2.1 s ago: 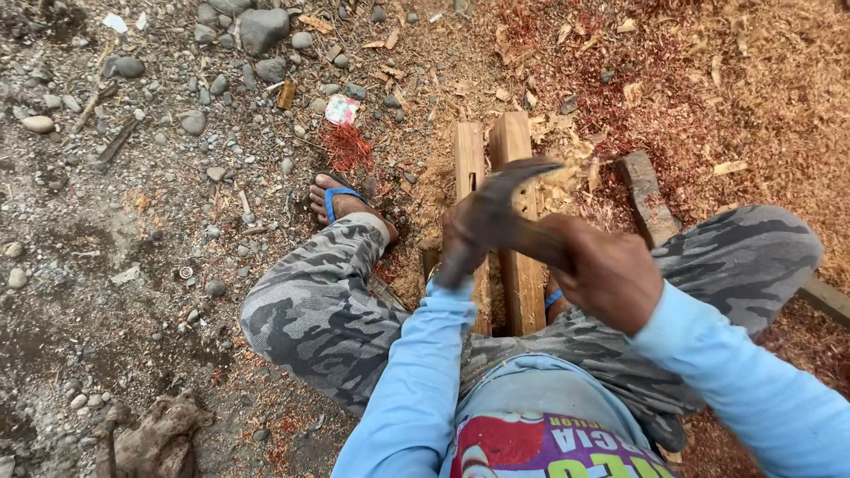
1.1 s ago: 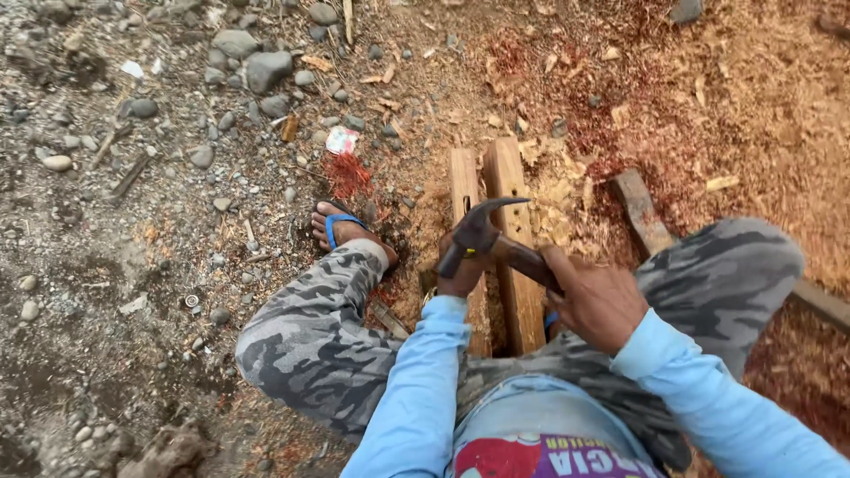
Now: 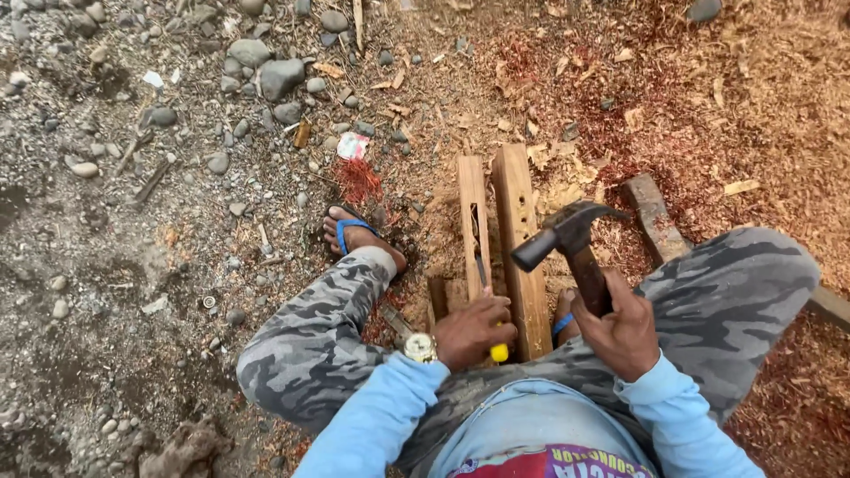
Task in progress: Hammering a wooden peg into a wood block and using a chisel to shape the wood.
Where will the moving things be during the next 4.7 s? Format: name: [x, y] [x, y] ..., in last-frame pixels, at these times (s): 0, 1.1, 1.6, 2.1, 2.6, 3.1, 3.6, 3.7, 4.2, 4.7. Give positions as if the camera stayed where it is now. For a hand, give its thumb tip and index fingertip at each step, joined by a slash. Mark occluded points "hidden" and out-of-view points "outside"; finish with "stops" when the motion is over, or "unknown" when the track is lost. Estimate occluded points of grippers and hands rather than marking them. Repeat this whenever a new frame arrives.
claw hammer with dark wooden handle: [579, 255] [598, 256] [580, 255] [508, 237] [505, 227] [520, 210] [546, 210] [554, 212] [582, 203] [588, 198]
yellow-handled chisel: [497, 348] [464, 196] [473, 212] [478, 209] [482, 207] [486, 204] [497, 263] [497, 240] [476, 169] [471, 104]
left hand: [496, 338]/[506, 335] [498, 187]/[491, 188] [507, 200]/[492, 212] [519, 210]/[506, 206] [521, 204]/[508, 210] [514, 196]/[509, 195] [526, 247]/[505, 257] [526, 224]/[506, 234] [503, 142]/[493, 159] [488, 96]/[480, 118]
right hand: [573, 298]/[586, 284] [573, 299]/[597, 290] [559, 293]/[584, 280] [540, 280]/[552, 260] [542, 277]/[550, 256] [551, 261]/[560, 235] [552, 261]/[564, 243] [557, 254]/[569, 245] [566, 242]/[574, 232] [569, 244]/[576, 238]

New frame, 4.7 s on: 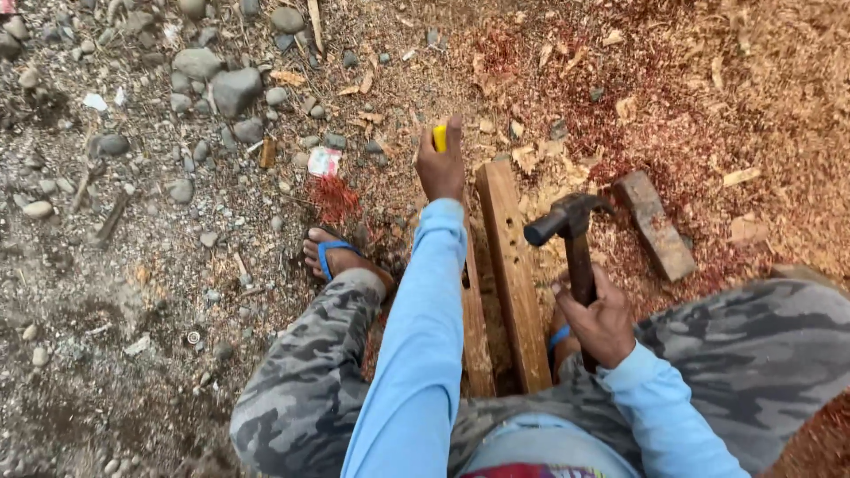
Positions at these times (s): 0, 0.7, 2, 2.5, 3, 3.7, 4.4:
claw hammer with dark wooden handle: [576, 246] [582, 268] [593, 284] [588, 303] [603, 338] [560, 307] [506, 327]
yellow-handled chisel: [440, 139] [424, 249] [429, 286] [455, 287] [464, 295] [474, 287] hidden
left hand: [457, 132]/[452, 151] [444, 246]/[448, 238] [462, 278]/[457, 279] [482, 295]/[478, 282] [503, 294]/[480, 296] [507, 287]/[490, 291] [504, 298]/[499, 284]
right hand: [559, 299]/[566, 290] [560, 309]/[570, 297] [560, 325]/[571, 314] [557, 343]/[571, 328] [563, 373]/[580, 355] [558, 348]/[580, 334] [557, 393]/[559, 352]

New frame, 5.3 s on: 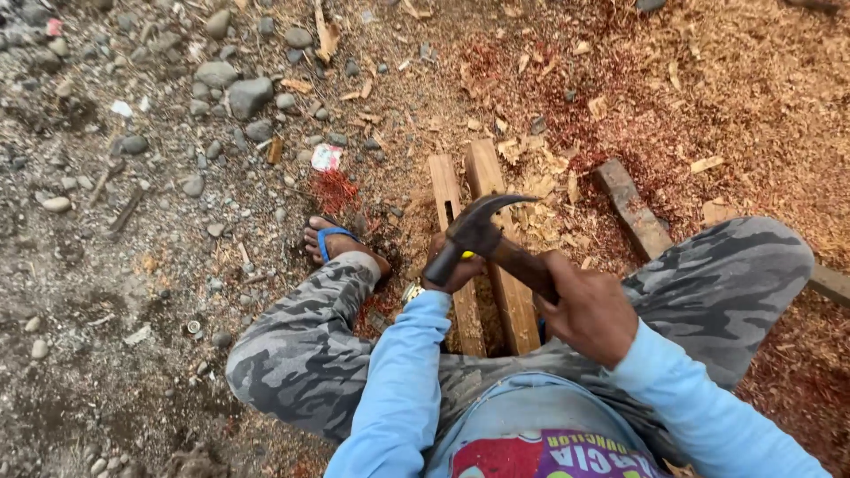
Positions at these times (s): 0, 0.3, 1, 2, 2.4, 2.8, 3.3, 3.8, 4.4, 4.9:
claw hammer with dark wooden handle: [502, 250] [504, 246] [552, 226] [574, 229] [565, 239] [562, 251] [578, 282] [541, 248] [498, 228] [521, 219]
yellow-handled chisel: [467, 254] [471, 260] [481, 275] [446, 232] [428, 182] [450, 198] [494, 229] [490, 212] [472, 205] [457, 198]
left hand: [489, 252]/[486, 242] [489, 247]/[489, 237] [507, 271]/[509, 259] [480, 225]/[474, 213] [457, 175]/[446, 178] [485, 196]/[467, 208] [527, 237]/[498, 233] [507, 221]/[502, 217] [487, 218]/[488, 206] [481, 206]/[471, 206]
right hand: [543, 299]/[547, 265] [540, 298]/[544, 266] [547, 269]/[557, 255] [552, 271]/[564, 260] [541, 285]/[553, 273] [540, 293]/[555, 278] [538, 301]/[553, 288] [534, 279]/[548, 264] [526, 268]/[531, 242] [512, 261]/[524, 234]

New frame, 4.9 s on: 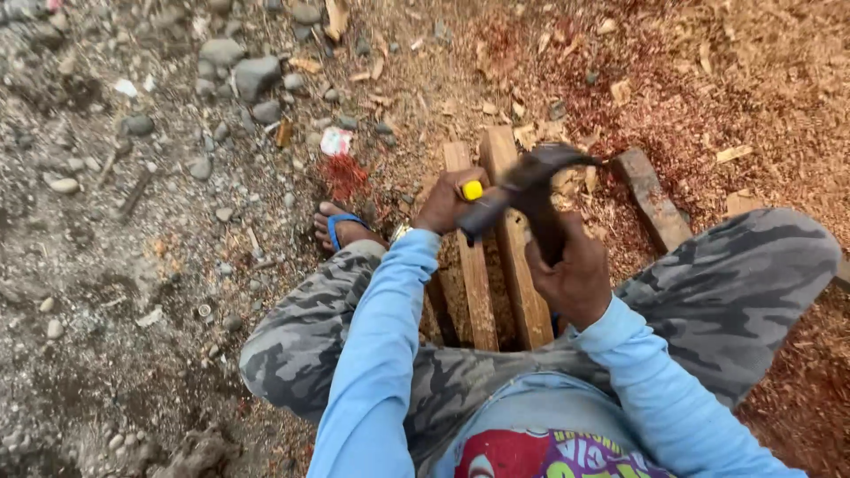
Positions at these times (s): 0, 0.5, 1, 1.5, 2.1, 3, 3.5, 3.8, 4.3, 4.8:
claw hammer with dark wooden handle: [539, 212] [504, 220] [559, 215] [565, 205] [567, 210] [564, 202] [574, 213] [573, 218] [573, 215] [590, 234]
yellow-handled chisel: [471, 190] [476, 210] [469, 205] [473, 178] [475, 210] [475, 210] [401, 196] [448, 278] [456, 308] [456, 308]
chisel with thick wooden peg-like handle: [438, 305] [438, 305] [438, 305] hidden hidden hidden hidden hidden [430, 283] [416, 206]
left hand: [496, 198]/[485, 198] [498, 209]/[498, 199] [494, 218]/[487, 221] [495, 168]/[489, 140] [450, 215]/[461, 224] [454, 210]/[449, 176] [425, 205]/[423, 204] [454, 283]/[445, 283] [440, 291]/[415, 283] [436, 217]/[415, 196]
right hand: [528, 255]/[541, 228] [525, 251]/[536, 226] [552, 256]/[565, 248] [556, 247]/[568, 240] [550, 249]/[559, 240] [540, 242]/[553, 238] [547, 250]/[558, 238] [544, 251]/[554, 239] [544, 251]/[555, 238] [557, 270]/[565, 253]

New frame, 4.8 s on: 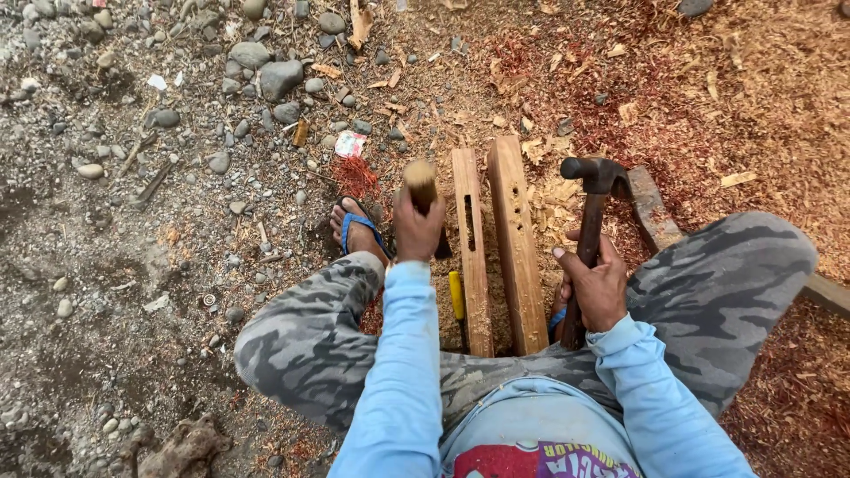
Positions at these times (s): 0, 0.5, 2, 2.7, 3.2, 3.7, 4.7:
claw hammer with dark wooden handle: [591, 219] [636, 255] [565, 217] [540, 214] [512, 217] [518, 213] [531, 212]
chisel with thick wooden peg-like handle: [422, 189] [520, 158] [499, 182] [489, 184] [478, 203] [476, 202] [494, 202]
left hand: [441, 201]/[421, 179] [537, 184]/[522, 141] [525, 202]/[521, 177] [514, 199]/[513, 183] [501, 210]/[503, 189] [499, 217]/[498, 199] [511, 211]/[510, 191]
right hand: [556, 253]/[566, 238] [586, 289]/[598, 271] [549, 258]/[566, 241] [550, 255]/[564, 230] [536, 262]/[550, 240] [535, 269]/[547, 245] [548, 256]/[563, 248]

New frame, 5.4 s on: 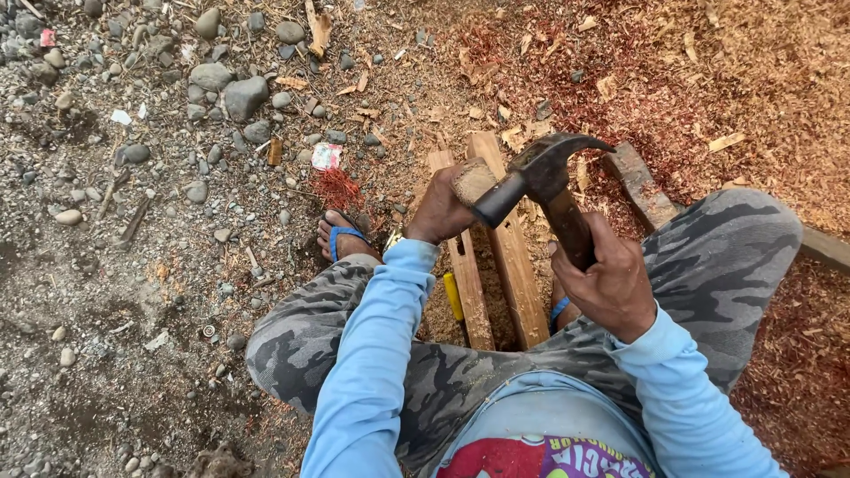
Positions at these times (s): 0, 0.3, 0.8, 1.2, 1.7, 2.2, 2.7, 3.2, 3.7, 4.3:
claw hammer with dark wooden handle: [559, 206] [556, 208] [548, 206] [524, 207] [508, 209] [488, 209] [488, 216] [500, 220] [544, 225] [550, 222]
chisel with thick wooden peg-like handle: [473, 183] [471, 188] [473, 184] [472, 184] [448, 193] [452, 211] [454, 218] [474, 229] [474, 189] [473, 196]
left hand: [501, 202]/[496, 179] [497, 206]/[490, 180] [497, 201]/[493, 181] [494, 201]/[494, 175] [477, 205]/[478, 190] [471, 215]/[470, 199] [471, 218]/[471, 200] [484, 228]/[479, 204] [502, 207]/[494, 186] [500, 216]/[492, 190]
right hand: [552, 249]/[565, 227] [548, 247]/[560, 220] [540, 244]/[553, 228] [535, 250]/[548, 235] [528, 249]/[537, 231] [518, 255]/[528, 213] [519, 257]/[523, 228] [522, 261]/[532, 247] [542, 265]/[554, 250] [545, 261]/[558, 235]

